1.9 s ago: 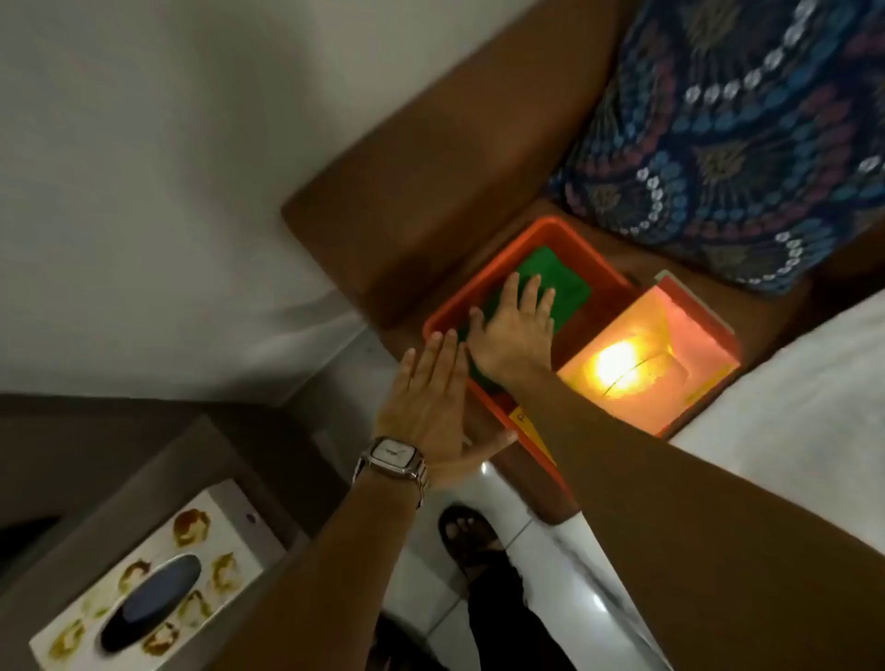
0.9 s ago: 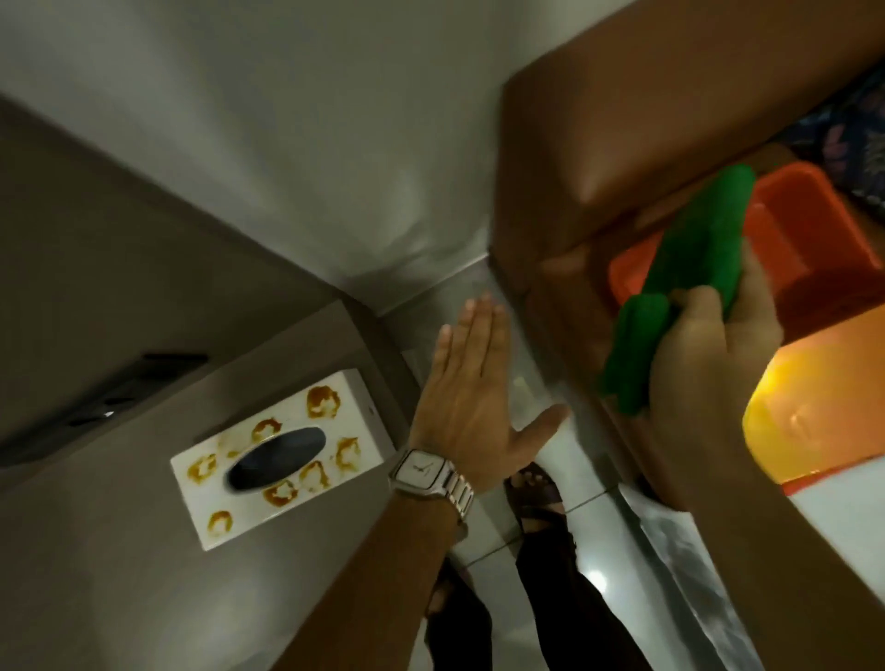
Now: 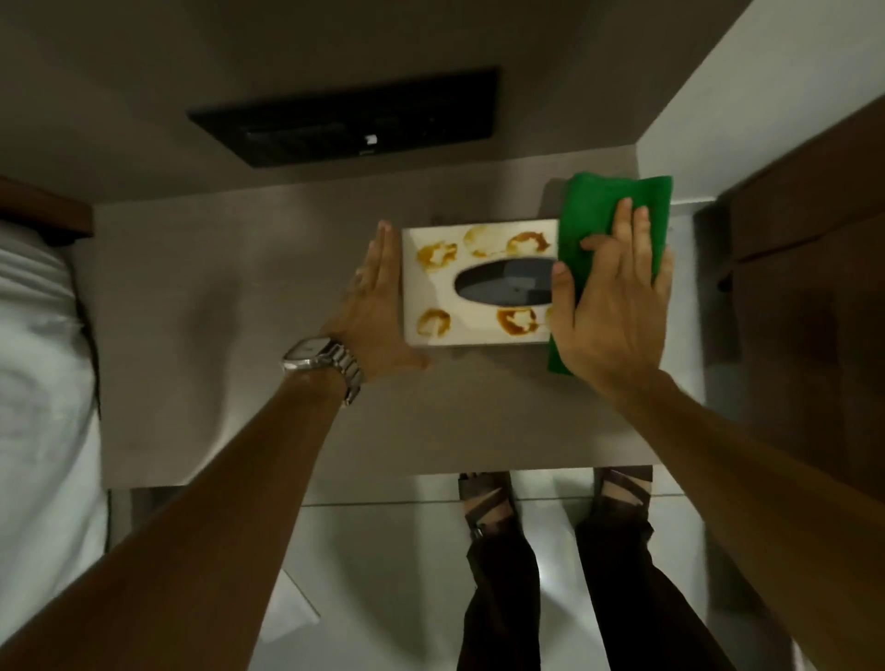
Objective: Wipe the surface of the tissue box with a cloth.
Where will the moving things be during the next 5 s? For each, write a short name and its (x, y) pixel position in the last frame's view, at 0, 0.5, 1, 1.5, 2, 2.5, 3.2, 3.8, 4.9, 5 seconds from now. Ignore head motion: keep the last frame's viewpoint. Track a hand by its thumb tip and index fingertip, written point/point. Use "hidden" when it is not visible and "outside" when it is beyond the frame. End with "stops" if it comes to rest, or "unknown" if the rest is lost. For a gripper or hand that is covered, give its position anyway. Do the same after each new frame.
green cloth: (608, 256) (553, 269) (540, 262) (547, 257) (561, 250) (565, 247) (496, 255) (587, 234) (486, 260) (498, 267)
white tissue box lid with oval slot: (509, 282) (524, 280) (523, 280) (524, 280) (520, 279) (522, 277) (524, 270) (512, 272) (521, 261) (525, 260)
left hand: (443, 362)/(391, 219) (472, 337)/(405, 223) (468, 341)/(399, 224) (473, 348)/(402, 226) (469, 355)/(400, 227) (473, 355)/(401, 229) (474, 342)/(399, 229) (469, 356)/(397, 229) (474, 356)/(384, 214) (491, 326)/(390, 202)
right hand: (564, 265)/(590, 247) (515, 288)/(539, 227) (499, 288)/(528, 228) (491, 277)/(525, 219) (499, 262)/(537, 206) (504, 247)/(548, 193) (441, 279)/(474, 219) (508, 247)/(562, 188) (476, 216)/(476, 194) (558, 173)/(545, 157)

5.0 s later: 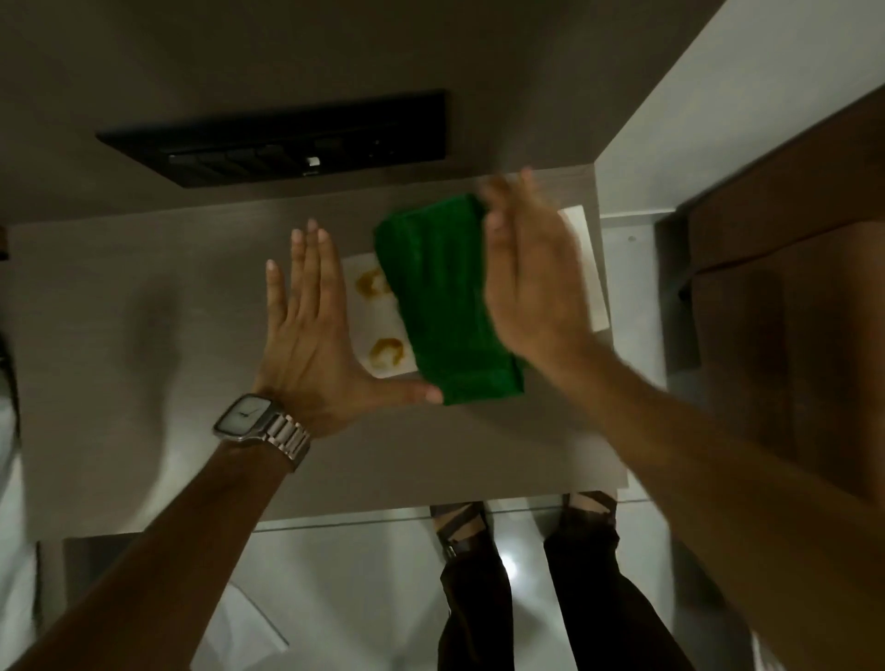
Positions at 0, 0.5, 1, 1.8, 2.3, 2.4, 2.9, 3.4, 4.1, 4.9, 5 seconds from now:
green cloth: (449, 300) (433, 297) (471, 291) (379, 320) (386, 332) (387, 315) (380, 315) (374, 319) (410, 284) (379, 329) (374, 323)
left hand: (444, 363)/(333, 231) (484, 289)/(457, 223) (527, 284)/(505, 221) (391, 288)/(339, 250) (418, 322)/(371, 273) (410, 283)/(353, 248) (403, 281)/(343, 245) (405, 285)/(350, 241) (458, 253)/(397, 205) (417, 333)/(370, 277) (400, 298)/(339, 255)
right hand: (508, 204)/(497, 183) (535, 212)/(537, 174) (535, 211)/(534, 184) (532, 213)/(537, 183) (534, 211)/(542, 177) (532, 214)/(541, 179) (527, 215)/(538, 177) (526, 215)/(539, 173) (515, 218)/(539, 166) stops

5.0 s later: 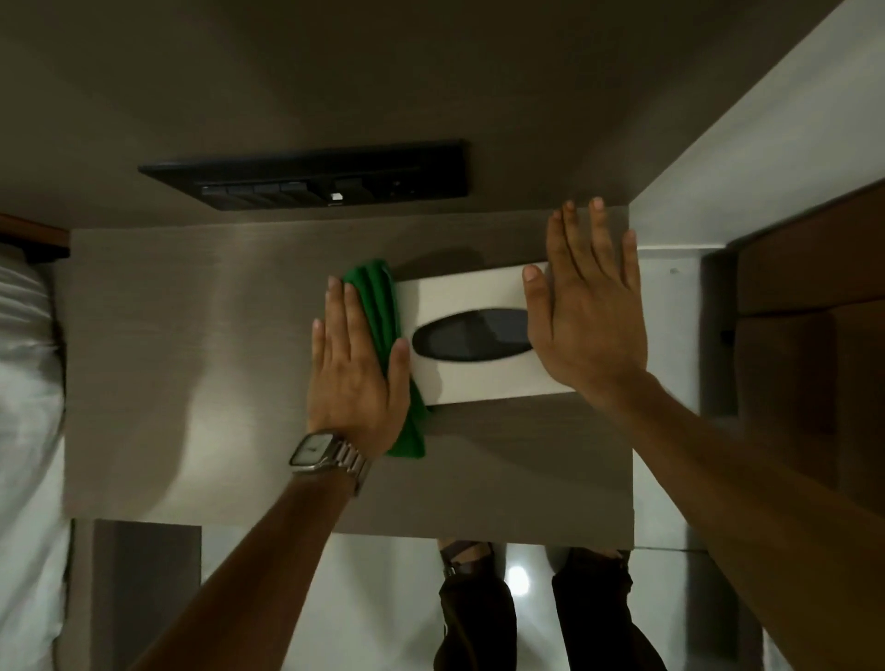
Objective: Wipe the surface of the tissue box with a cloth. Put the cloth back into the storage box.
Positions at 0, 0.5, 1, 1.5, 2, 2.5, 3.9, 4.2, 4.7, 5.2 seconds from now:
green cloth: (383, 356) (427, 342) (434, 331) (475, 326) (583, 319) (552, 316) (592, 351) (820, 359) outside outside
left hand: (410, 334)/(356, 285) (465, 373)/(442, 306) (499, 314)/(444, 261) (364, 308)/(349, 273) (384, 310)/(366, 273) (375, 311)/(366, 273) (404, 313)/(367, 262) (660, 383)/(621, 279) outside outside
right hand: (532, 264)/(564, 207) (538, 262)/(567, 207) (541, 265)/(568, 213) (416, 304)/(450, 244) (516, 296)/(557, 242) (484, 296)/(523, 236) (620, 320)/(661, 275) outside outside outside

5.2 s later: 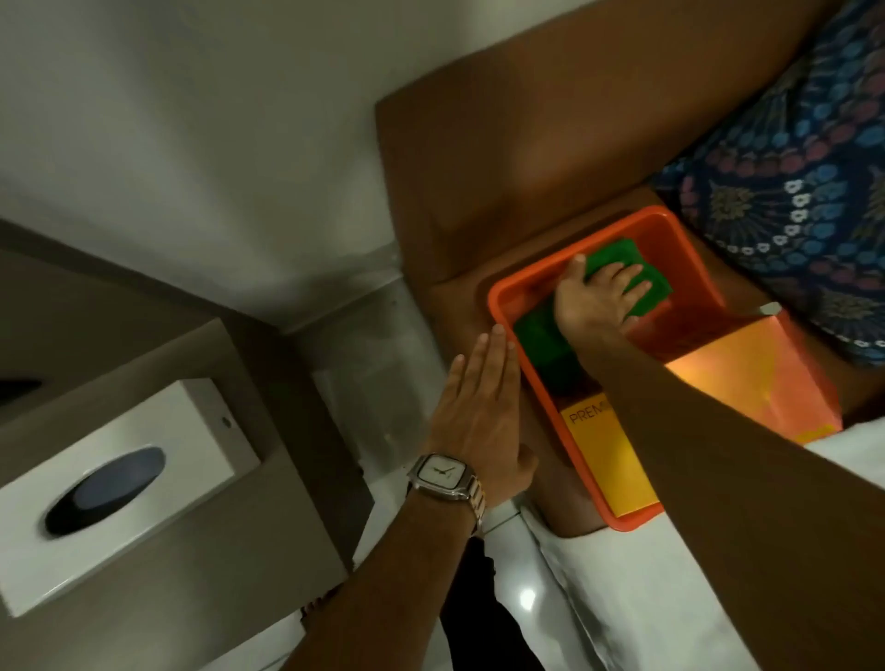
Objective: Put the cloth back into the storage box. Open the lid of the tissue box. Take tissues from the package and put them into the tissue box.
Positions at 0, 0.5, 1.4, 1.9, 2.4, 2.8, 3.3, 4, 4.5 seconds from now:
green cloth: (584, 311) (606, 291) stops
white tissue box lid with oval slot: (111, 491) (111, 491) (112, 489) (85, 487) (22, 509) (133, 605) (141, 617) outside hidden
orange cardboard tissue package: (705, 401) (705, 401) (705, 401) (705, 401) (705, 401) (705, 401) (705, 401) (705, 401) (690, 414)
left hand: (534, 439)/(507, 333) (148, 445)/(89, 429) (67, 506)/(40, 533) (41, 504)/(9, 523) (2, 510)/outside (111, 614)/(92, 623) (126, 610)/(99, 621) (504, 455)/(443, 364) (807, 345)/(742, 311)
right hand: (589, 257)/(626, 263) (206, 430)/(249, 385) (173, 444)/(242, 406) (164, 439)/(235, 397) (133, 444)/(208, 394) (221, 545)/(286, 494) (227, 551)/(298, 503) (559, 420)/(589, 394) (793, 391)/(850, 402)

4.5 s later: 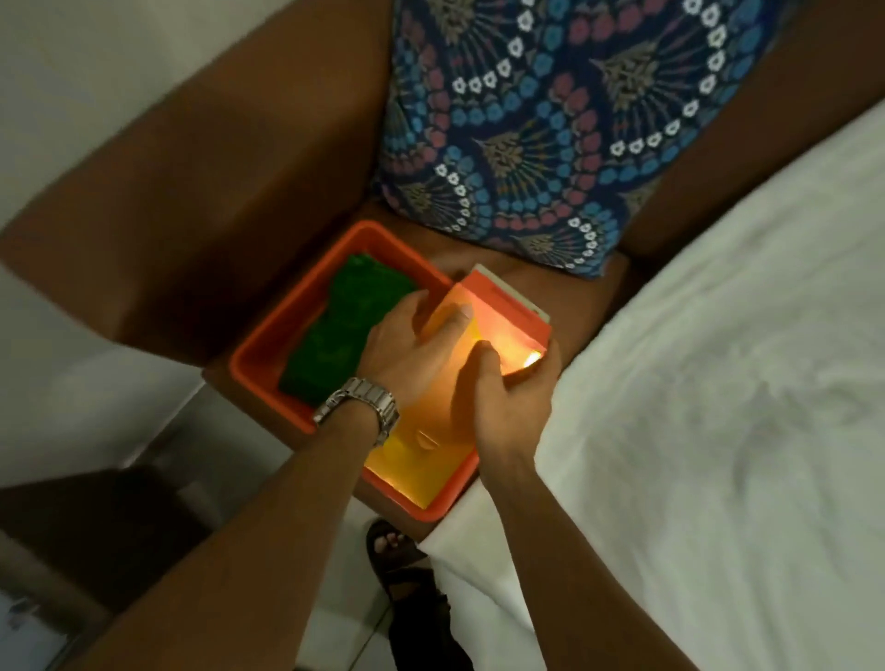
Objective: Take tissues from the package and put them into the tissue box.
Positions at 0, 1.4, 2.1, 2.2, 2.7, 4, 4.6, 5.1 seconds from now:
orange cardboard tissue package: (454, 387) (460, 388) (485, 394) (480, 388) (453, 384) (437, 402) (437, 402) hidden
stack of white tissues: hidden (476, 390) (502, 366) (499, 356) (483, 317) (457, 244) outside outside
left hand: (467, 305)/(438, 289) (459, 338)/(459, 294) (464, 272)/(458, 297) (457, 263)/(450, 291) (435, 247)/(428, 275) (302, 319)/(343, 306) outside outside
right hand: (488, 341)/(544, 326) (538, 398)/(551, 358) (513, 399)/(518, 359) (515, 386)/(513, 352) (494, 327)/(499, 315) (502, 145)/(510, 100) outside outside

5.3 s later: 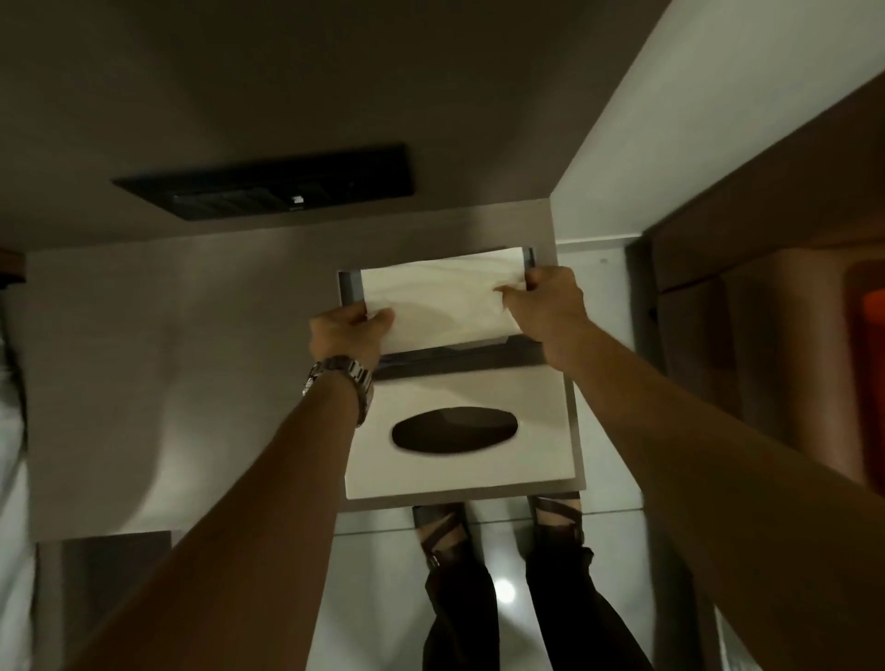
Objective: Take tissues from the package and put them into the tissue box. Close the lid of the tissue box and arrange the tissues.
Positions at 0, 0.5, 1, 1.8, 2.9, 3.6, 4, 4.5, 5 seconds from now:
white tissue box lid with oval slot: (455, 430) (455, 430) (454, 431) (448, 303) (435, 301) (426, 304) (427, 299) (434, 312) (441, 339)
stack of white tissues: (445, 300) (443, 303) (445, 306) (445, 306) (432, 302) (421, 305) (422, 300) (431, 314) (438, 342)
left hand: (390, 310)/(384, 308) (385, 301)/(376, 321) (337, 393)/(366, 414) (337, 257)/(349, 288) (338, 254)/(336, 292) (330, 253)/(310, 286) (331, 250)/(307, 284) (342, 273)/(312, 297) (385, 328)/(328, 311)
right hand: (497, 283)/(507, 283) (497, 282)/(522, 281) (572, 394)/(567, 394) (571, 261)/(558, 277) (543, 263)/(525, 282) (536, 263)/(518, 285) (534, 263)/(518, 287) (538, 276)/(522, 302) (537, 309)/(545, 305)

